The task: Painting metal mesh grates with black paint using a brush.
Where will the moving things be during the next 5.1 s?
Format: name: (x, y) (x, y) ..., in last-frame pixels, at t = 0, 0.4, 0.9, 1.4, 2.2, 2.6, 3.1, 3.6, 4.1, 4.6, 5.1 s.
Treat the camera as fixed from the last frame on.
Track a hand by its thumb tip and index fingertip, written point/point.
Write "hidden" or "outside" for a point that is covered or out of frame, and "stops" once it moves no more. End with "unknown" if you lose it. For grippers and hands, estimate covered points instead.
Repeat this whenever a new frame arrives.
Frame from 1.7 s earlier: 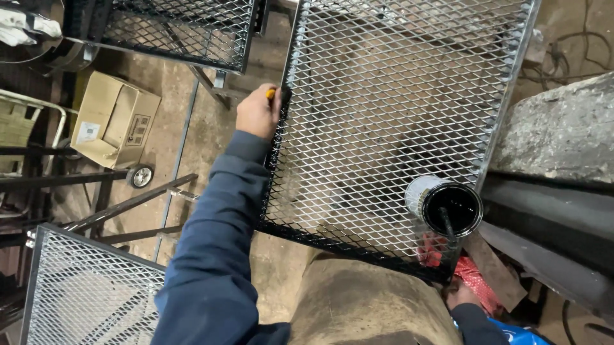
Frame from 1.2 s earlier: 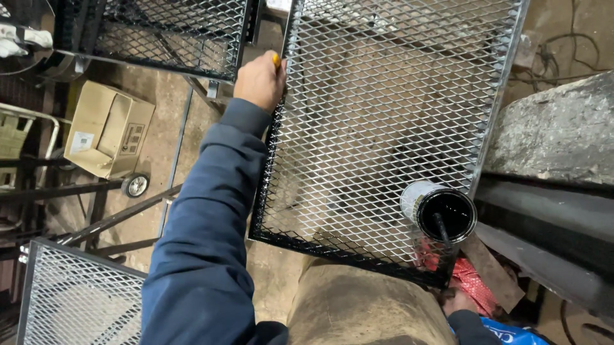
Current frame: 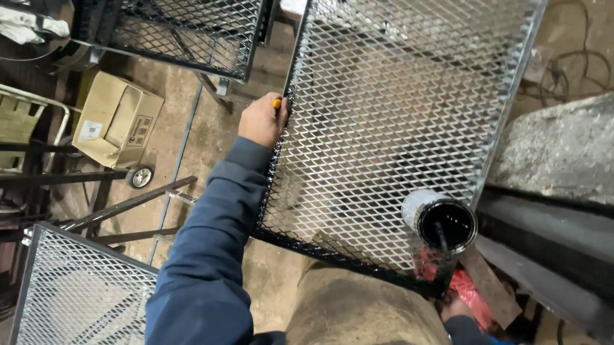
yellow-handled paintbrush: (279, 104) (279, 116) (277, 115) (284, 113) (281, 112) (288, 134) (311, 119) (315, 131) (311, 133) (309, 142) (298, 153)
left hand: (286, 101)/(280, 100) (285, 112)/(277, 116) (284, 111)/(279, 112) (291, 111)/(287, 109) (287, 115)/(278, 117) (293, 133)/(288, 127) (312, 138)/(315, 125) (321, 130)/(315, 128) (315, 138)/(311, 138) (315, 147)/(309, 148) (309, 159)/(302, 159)
right hand: (436, 300)/(441, 289) (438, 299)/(443, 296) (442, 302)/(441, 301) (444, 298)/(444, 297) (438, 305)/(441, 301) (434, 301)/(435, 300) (434, 304)/(435, 301) (437, 304)/(444, 300) stops

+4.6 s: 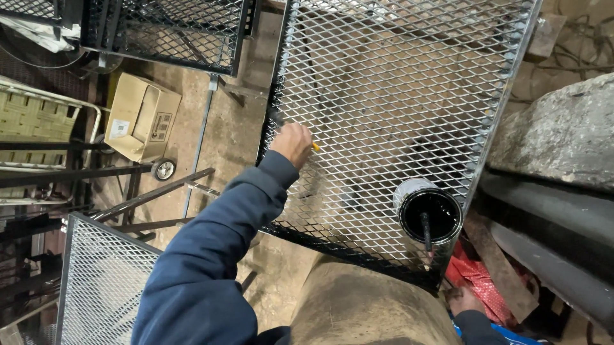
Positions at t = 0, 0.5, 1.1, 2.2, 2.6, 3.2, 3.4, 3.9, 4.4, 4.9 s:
yellow-handled paintbrush: (296, 133) (285, 145) (271, 95) (261, 97) (241, 104) (219, 91) (219, 82) (228, 67) (373, 206) (428, 237)
left hand: (301, 138)/(296, 140) (296, 150)/(290, 151) (279, 94)/(273, 95) (268, 96)/(264, 98) (250, 100)/(243, 99) (214, 80)/(222, 93) (213, 70)/(221, 83) (227, 57)/(229, 65) (360, 205)/(362, 196) (440, 241)/(437, 232)

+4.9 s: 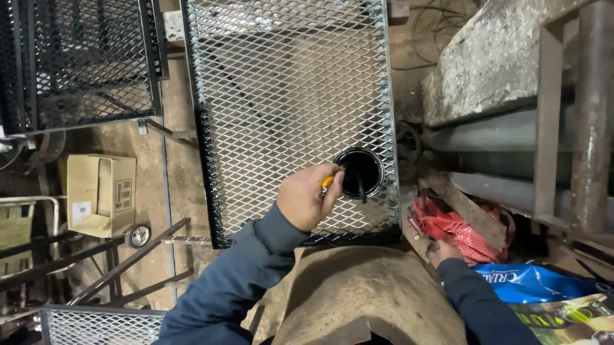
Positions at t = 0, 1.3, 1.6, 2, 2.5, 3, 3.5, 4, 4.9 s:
yellow-handled paintbrush: (333, 178) (297, 178) (202, 150) (149, 103) (150, 84) (155, 74) (156, 62) (153, 78) (170, 109)
left hand: (343, 178)/(338, 171) (269, 179)/(273, 178) (178, 173)/(186, 169) (143, 99)/(147, 100) (148, 77)/(151, 79) (154, 63)/(155, 70) (158, 53)/(159, 65) (153, 68)/(156, 74) (171, 106)/(168, 102)
right hand: (428, 251)/(433, 245) (433, 249)/(436, 247) (432, 247)/(435, 244) (425, 253)/(429, 249) (418, 260)/(419, 246) (418, 260)/(421, 244) (408, 274)/(416, 253) (415, 262)/(422, 244) (414, 249)/(420, 236)

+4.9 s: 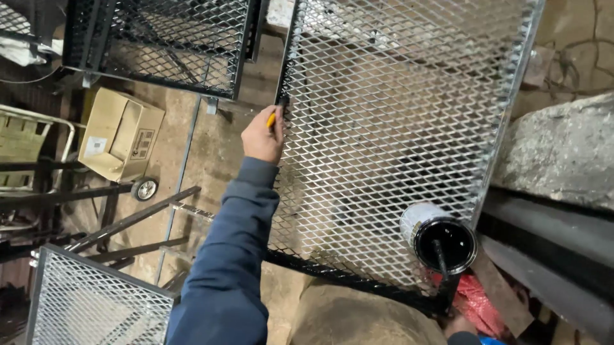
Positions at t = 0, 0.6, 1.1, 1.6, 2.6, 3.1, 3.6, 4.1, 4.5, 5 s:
yellow-handled paintbrush: (275, 114) (289, 82) (281, 61) (274, 58) (280, 97) (294, 92) (300, 91) (311, 71) (298, 98) (304, 80)
left hand: (278, 112)/(275, 106) (298, 75)/(293, 72) (287, 55)/(280, 63) (277, 48)/(276, 63) (290, 96)/(278, 99) (296, 102)/(289, 98) (306, 96)/(294, 95) (307, 80)/(309, 75) (302, 104)/(291, 101) (297, 86)/(306, 78)
right hand: (440, 312)/(450, 300) (448, 317)/(447, 307) (445, 323)/(449, 319) (443, 317)/(446, 308) (451, 312)/(449, 307) (440, 319)/(442, 313) (430, 325)/(436, 317) (432, 326)/(435, 319) (427, 327)/(432, 318) (427, 332)/(429, 325)

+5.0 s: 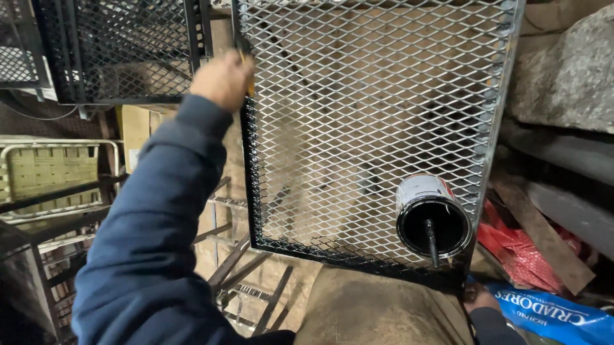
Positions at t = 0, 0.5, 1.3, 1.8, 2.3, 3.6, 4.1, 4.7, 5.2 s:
yellow-handled paintbrush: (247, 65) (247, 89) (240, 103) (184, 69) (191, 109) (241, 144) (224, 257) (197, 289) (276, 265)
open can of black paint: (432, 218) (432, 218) (432, 218) (432, 218) (432, 218) (432, 218) (432, 220) (351, 180) (354, 178)
left hand: (240, 73)/(248, 62) (253, 100)/(248, 101) (250, 106)/(240, 112) (188, 64)/(192, 72) (183, 100)/(188, 102) (247, 147)/(245, 142) (224, 262)/(224, 250) (191, 302)/(187, 286) (287, 280)/(269, 257)
right hand: (463, 295)/(465, 288) (461, 287)/(467, 280) (466, 288)/(471, 281) (470, 290)/(474, 285) (471, 288)/(475, 282) (511, 301)/(551, 297) (412, 268)/(462, 221) (331, 226)/(349, 168) (407, 276)/(453, 240)

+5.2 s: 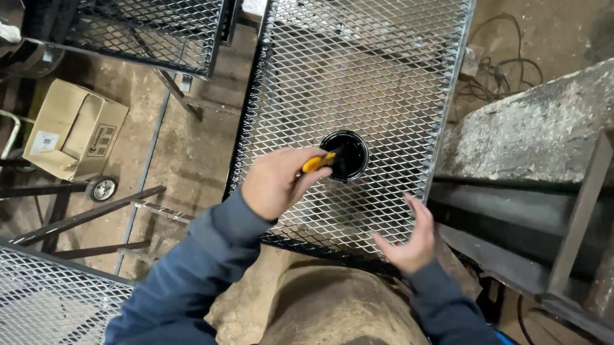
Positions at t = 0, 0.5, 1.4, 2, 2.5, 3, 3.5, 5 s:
yellow-handled paintbrush: (324, 160) (335, 149) (331, 146) (279, 150) (358, 249) (391, 270) (395, 257) (407, 263)
left hand: (328, 174)/(322, 151) (341, 156)/(336, 142) (336, 153)/(332, 142) (244, 141)/(259, 146) (342, 253)/(348, 245) (386, 273)/(387, 266) (394, 261)/(395, 253) (413, 271)/(410, 267)
right hand: (375, 234)/(414, 197) (440, 296)/(464, 291) (427, 294)/(446, 288) (426, 301)/(444, 295) (426, 318)/(442, 308) (447, 342)/(464, 333) stops

